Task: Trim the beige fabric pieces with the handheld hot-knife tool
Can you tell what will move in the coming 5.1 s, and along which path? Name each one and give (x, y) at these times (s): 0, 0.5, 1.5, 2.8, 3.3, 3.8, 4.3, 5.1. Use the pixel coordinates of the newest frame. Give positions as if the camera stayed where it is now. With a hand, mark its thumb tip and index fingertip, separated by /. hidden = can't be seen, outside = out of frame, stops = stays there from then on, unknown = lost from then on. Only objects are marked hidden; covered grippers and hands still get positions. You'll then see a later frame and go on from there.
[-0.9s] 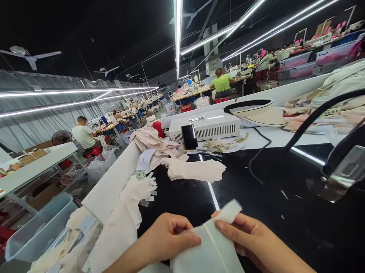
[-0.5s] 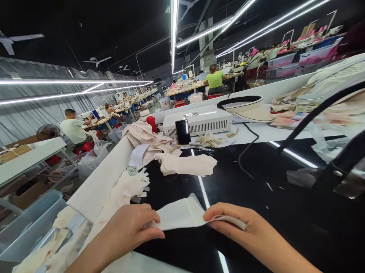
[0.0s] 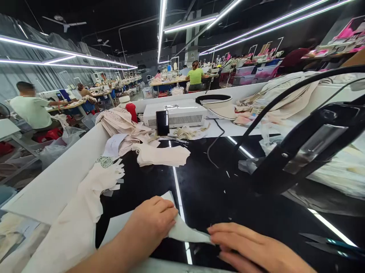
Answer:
pale beige curved fabric piece: (177, 230) (140, 228) (140, 232) (136, 235) (135, 235) (133, 235) stops
black handheld hot-knife tool: (305, 148) (311, 154) (242, 158) (238, 160) (232, 160) (233, 161) (228, 161) (255, 156)
left hand: (172, 218)/(178, 217) (194, 234)/(202, 229) (195, 233)/(196, 222) (193, 235)/(193, 223) (191, 233)/(193, 223) (189, 234)/(192, 223) (188, 234)/(191, 223) (186, 230)/(190, 217)

